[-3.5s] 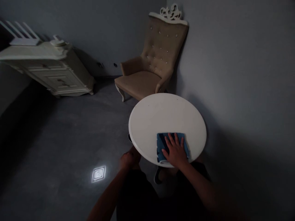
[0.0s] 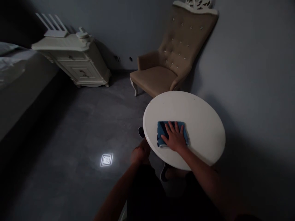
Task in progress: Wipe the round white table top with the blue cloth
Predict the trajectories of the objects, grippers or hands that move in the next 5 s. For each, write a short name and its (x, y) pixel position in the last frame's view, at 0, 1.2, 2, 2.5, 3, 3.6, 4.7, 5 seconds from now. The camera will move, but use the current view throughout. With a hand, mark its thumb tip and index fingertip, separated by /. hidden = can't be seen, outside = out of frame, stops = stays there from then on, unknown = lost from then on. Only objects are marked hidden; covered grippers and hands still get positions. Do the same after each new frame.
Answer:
folded blue cloth: (172, 134) (166, 142) (163, 97) (157, 111) (153, 134) (162, 95) (216, 148) (194, 163)
right hand: (162, 135)/(165, 124) (155, 144)/(156, 131) (155, 95)/(160, 91) (148, 111)/(152, 104) (142, 138)/(144, 125) (154, 93)/(157, 91) (217, 152)/(222, 142) (184, 167)/(183, 153)

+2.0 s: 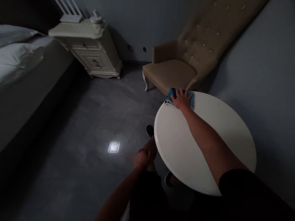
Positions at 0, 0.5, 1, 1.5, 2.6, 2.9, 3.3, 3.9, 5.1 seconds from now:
folded blue cloth: (180, 98) (172, 114) (165, 143) (178, 95) (243, 172) (213, 186) (165, 144) (188, 94) (202, 167)
left hand: (149, 150)/(149, 153) (151, 150)/(151, 153) (155, 156)/(153, 156) (149, 150)/(149, 154) (157, 153)/(154, 157) (156, 152)/(153, 154) (156, 155)/(153, 155) (153, 149)/(151, 154) (156, 153)/(153, 156)
right hand: (171, 95)/(177, 90) (162, 114)/(166, 106) (153, 146)/(156, 131) (170, 92)/(173, 90) (244, 178)/(251, 165) (198, 188)/(198, 170) (151, 152)/(153, 135) (179, 91)/(182, 88) (187, 166)/(192, 151)

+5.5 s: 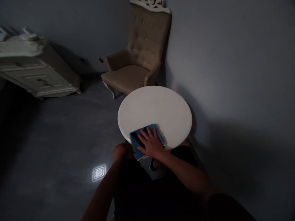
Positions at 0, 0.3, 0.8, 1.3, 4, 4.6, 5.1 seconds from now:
folded blue cloth: (147, 141) (181, 133) (174, 95) (177, 98) (166, 113) (163, 90) (170, 128)
right hand: (138, 148)/(139, 135) (176, 134)/(175, 125) (168, 95)/(171, 90) (171, 98)/(174, 93) (159, 115)/(160, 107) (156, 90)/(159, 86) (162, 130)/(163, 119)

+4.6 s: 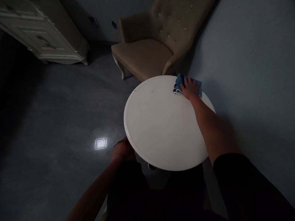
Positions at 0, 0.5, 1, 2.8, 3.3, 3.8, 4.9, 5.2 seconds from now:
folded blue cloth: (188, 86) (189, 143) (188, 131) (186, 108) (187, 84) (187, 134) (183, 86) (183, 89)
right hand: (179, 83)/(184, 78) (178, 143)/(181, 129) (178, 132)/(181, 119) (178, 107)/(181, 99) (180, 82)/(185, 77) (177, 133)/(180, 121) (174, 82)/(180, 77) (174, 86)/(180, 80)

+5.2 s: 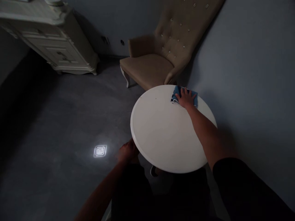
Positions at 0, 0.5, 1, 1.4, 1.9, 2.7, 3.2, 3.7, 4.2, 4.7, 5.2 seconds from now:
folded blue cloth: (184, 96) (182, 159) (179, 131) (179, 93) (178, 101) (171, 130) (174, 88) (173, 114) (163, 159) (165, 98) (165, 95)
right hand: (176, 94)/(181, 88) (167, 157)/(171, 140) (168, 131)/(172, 120) (171, 90)/(176, 85) (169, 99)/(174, 93) (159, 130)/(164, 118) (165, 86)/(171, 81) (163, 113)/(168, 105) (149, 160)/(151, 142) (155, 97)/(161, 90) (156, 92)/(162, 87)

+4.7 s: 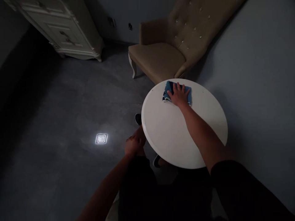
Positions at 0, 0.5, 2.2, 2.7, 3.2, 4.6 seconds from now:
folded blue cloth: (177, 93) (178, 89) (170, 91) (158, 139) (157, 92) (213, 155)
right hand: (168, 91)/(174, 84) (169, 86)/(175, 81) (160, 88)/(166, 82) (144, 140)/(146, 124) (146, 91)/(150, 86) (206, 153)/(210, 144)

